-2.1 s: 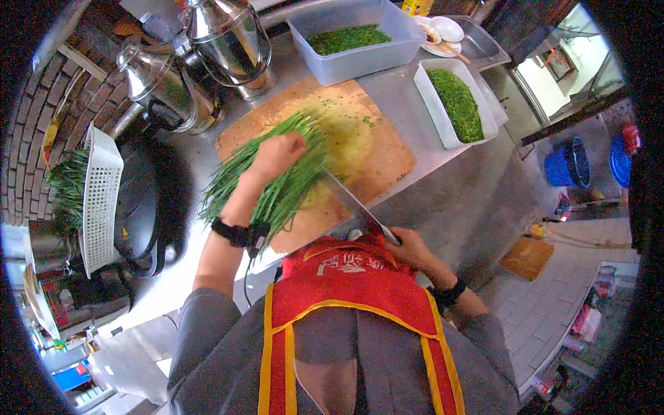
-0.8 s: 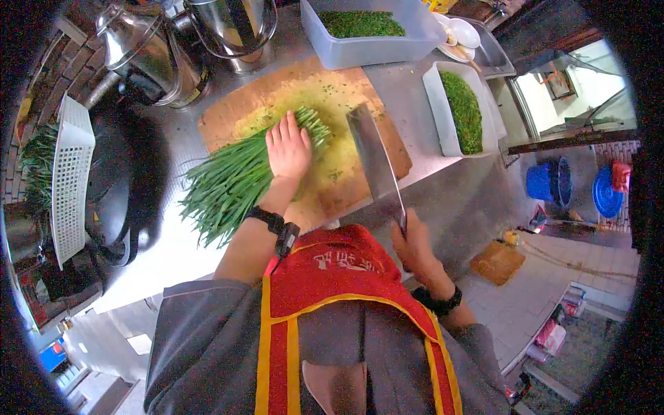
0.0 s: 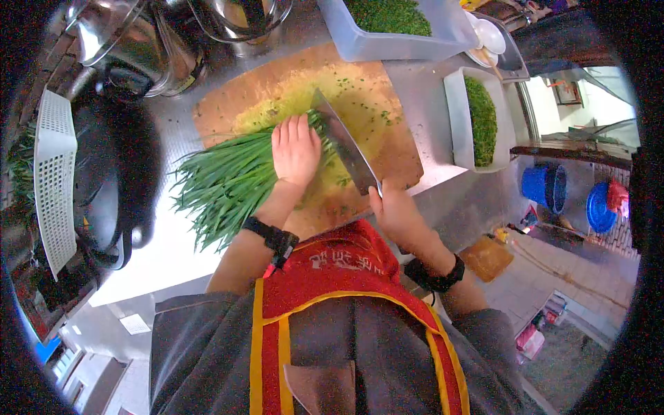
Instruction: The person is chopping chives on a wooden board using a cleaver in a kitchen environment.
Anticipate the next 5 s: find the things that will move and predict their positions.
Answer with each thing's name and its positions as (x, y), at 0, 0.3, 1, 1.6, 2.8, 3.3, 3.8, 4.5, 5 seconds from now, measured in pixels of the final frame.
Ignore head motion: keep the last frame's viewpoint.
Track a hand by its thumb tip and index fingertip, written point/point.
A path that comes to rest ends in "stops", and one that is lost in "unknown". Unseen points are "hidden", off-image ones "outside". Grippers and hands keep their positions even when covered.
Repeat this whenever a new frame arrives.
steel cleaver: (348, 147) (330, 128) (347, 124) (369, 124) (342, 130) (362, 132) (404, 157) (403, 139) (401, 129)
bunch of long green chives: (244, 174) (244, 172) (244, 173) (261, 172) (269, 216) (261, 162) (255, 167) stops
left hand: (311, 132)/(303, 115) (310, 128)/(304, 113) (328, 180)/(312, 120) (329, 143)/(304, 106) (163, 53)/(165, 47) (292, 96)/(286, 97) (351, 94)/(348, 81) (370, 101)/(359, 87) (369, 110)/(355, 94)
right hand: (370, 191)/(378, 186) (350, 173)/(360, 178) (363, 155)/(368, 160) (380, 160)/(385, 165) (365, 164)/(374, 169) (375, 167)/(380, 171) (415, 184)/(406, 192) (418, 165)/(418, 172) (419, 152)/(419, 161)

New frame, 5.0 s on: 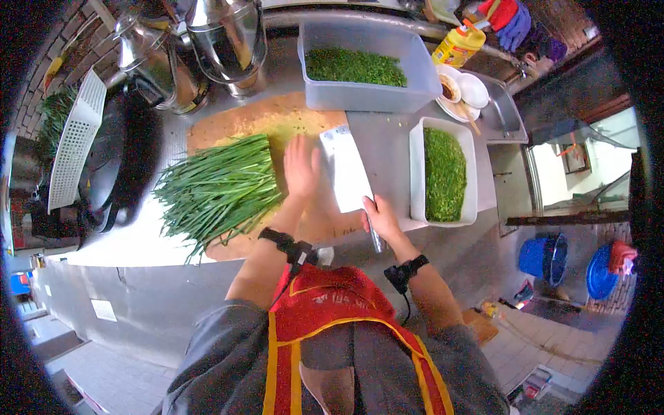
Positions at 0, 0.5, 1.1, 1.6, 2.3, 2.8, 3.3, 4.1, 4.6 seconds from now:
steel cleaver: (349, 174) (348, 179) (324, 184) (355, 184) (520, 284) (548, 291) (572, 280) (584, 271) (589, 273)
small pile of chive trimmings: hidden (320, 169) (340, 171) (356, 172) (490, 249) (522, 270) (549, 273) (560, 264) (560, 264)
left hand: (316, 152)/(306, 137) (310, 168)/(293, 153) (314, 163)/(299, 150) (351, 163)/(341, 141) (541, 265)/(539, 255) (566, 271)/(563, 271) (590, 258)/(588, 267) (587, 245)/(588, 247) (591, 270)/(595, 265)
right hand: (364, 198)/(365, 207) (361, 203)/(365, 212) (330, 210)/(335, 218) (351, 219)/(350, 230) (511, 302)/(504, 305) (543, 298)/(538, 300) (570, 284)/(566, 286) (581, 276)/(580, 279) (586, 277)/(586, 277)

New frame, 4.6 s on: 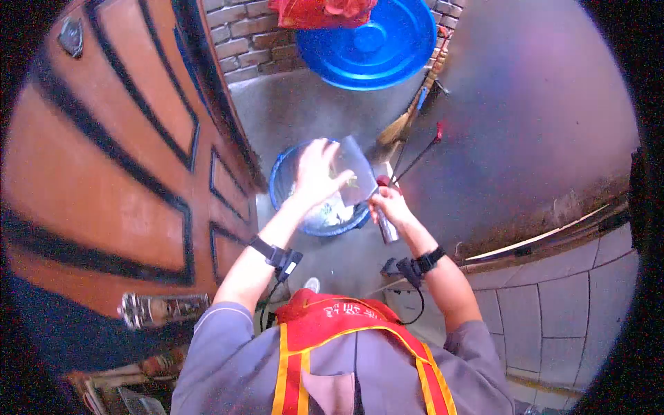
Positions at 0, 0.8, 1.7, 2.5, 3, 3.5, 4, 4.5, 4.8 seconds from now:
steel cleaver: (359, 174) (367, 148) (307, 304) outside hidden hidden hidden hidden hidden
left hand: (349, 175)/(334, 145) (314, 130)/(311, 132) (252, 348)/(245, 345) outside unknown
right hand: (370, 199)/(371, 200) (386, 202)/(380, 173) (335, 317)/(330, 305) outside unknown

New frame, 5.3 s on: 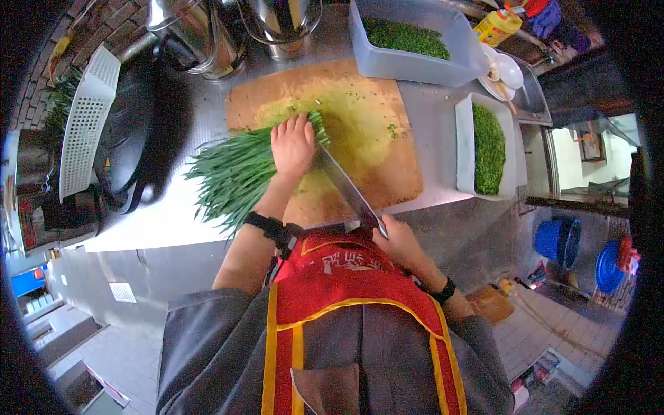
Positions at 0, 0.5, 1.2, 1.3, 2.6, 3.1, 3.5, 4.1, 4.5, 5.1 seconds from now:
steel cleaver: (348, 189) (356, 192) (392, 164) (396, 154) (385, 135) (385, 135) (385, 135) (387, 134) (394, 171) (397, 182)
bunch of long green chives: (254, 169) (261, 155) (273, 160) (273, 160) (273, 160) (273, 160) (273, 160) (262, 156) (255, 164) (256, 144)
left hand: (307, 124)/(304, 113) (301, 103)/(300, 104) (301, 78)/(300, 76) (296, 79)/(296, 79) (308, 100)/(304, 95) (304, 3)/(303, 2) (276, 121)/(274, 113) (307, 112)/(303, 98) (321, 179)/(312, 119) (309, 143)/(314, 93)
right hand: (374, 230)/(382, 227) (382, 229)/(387, 221) (410, 226)/(417, 213) (412, 213)/(420, 199) (387, 306)/(384, 302) (562, 284)/(558, 279) (442, 199)/(446, 187) (397, 189)/(407, 167) (411, 232)/(414, 225) (417, 237)/(419, 234)

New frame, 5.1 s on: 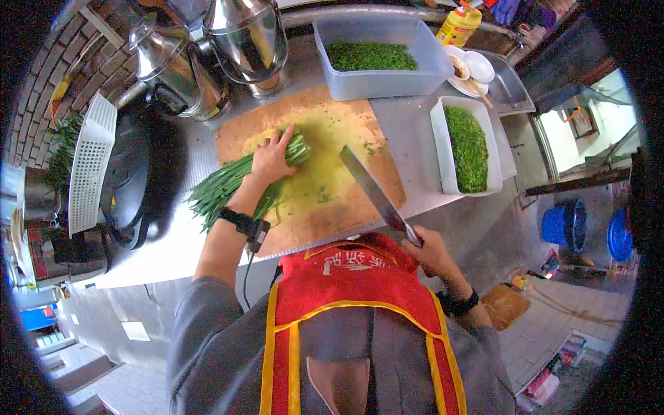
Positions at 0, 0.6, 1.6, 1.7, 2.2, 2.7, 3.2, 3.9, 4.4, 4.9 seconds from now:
steel cleaver: (376, 193) (350, 198) (372, 187) (380, 184) (377, 197) (369, 190) (373, 138) (359, 143) (360, 143) (346, 133)
bunch of long green chives: (247, 176) (259, 177) (279, 167) (285, 162) (290, 166) (277, 174) stops
left hand: (294, 170)/(292, 124) (292, 126)/(283, 117) (321, 165)/(324, 119) (329, 163)/(335, 117) (340, 137)/(326, 109) (328, 132)/(322, 124) stops
right hand: (402, 241)/(405, 239) (375, 235)/(384, 233) (390, 227)/(396, 224) (397, 226)/(403, 223) (395, 235)/(402, 234) (395, 236)/(399, 232) (392, 175)/(399, 182) (380, 183)/(390, 187) (380, 184)/(388, 186) (363, 166)/(371, 167)

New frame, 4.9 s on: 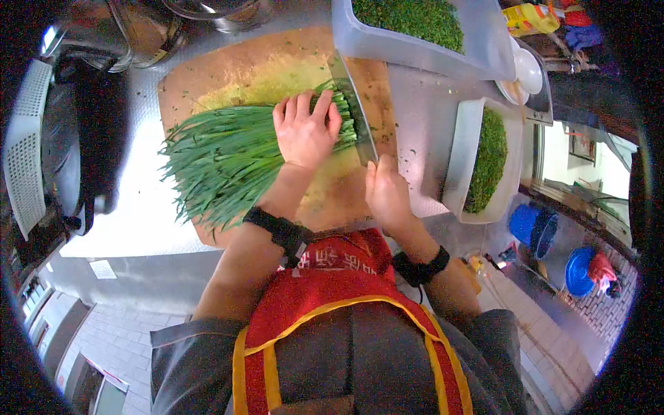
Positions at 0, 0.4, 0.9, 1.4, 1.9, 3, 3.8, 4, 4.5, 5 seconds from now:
steel cleaver: (355, 112) (379, 129) (358, 123) (374, 131) (357, 119) (352, 110) (347, 115) (346, 115) (358, 129) (362, 145)
bunch of long green chives: (244, 154) (244, 154) (242, 154) (242, 155) (241, 154) (241, 155) (237, 157) (235, 160) stops
left hand: (328, 102)/(327, 89) (330, 106)/(326, 92) (328, 104)/(326, 93) (330, 105)/(323, 90) (330, 105)/(325, 94) (328, 108)/(322, 97) (325, 103)/(318, 96) (323, 110)/(317, 102) (311, 107)/(306, 101) (311, 106)/(305, 102)
right hand: (369, 166)/(378, 168) (395, 197)/(403, 199) (375, 176)/(383, 173) (393, 197)/(402, 196) (367, 170)/(376, 170) (370, 160)/(377, 158) (358, 167)/(367, 170) (358, 172)/(367, 172) (374, 190)/(382, 184) (378, 209)/(386, 206)

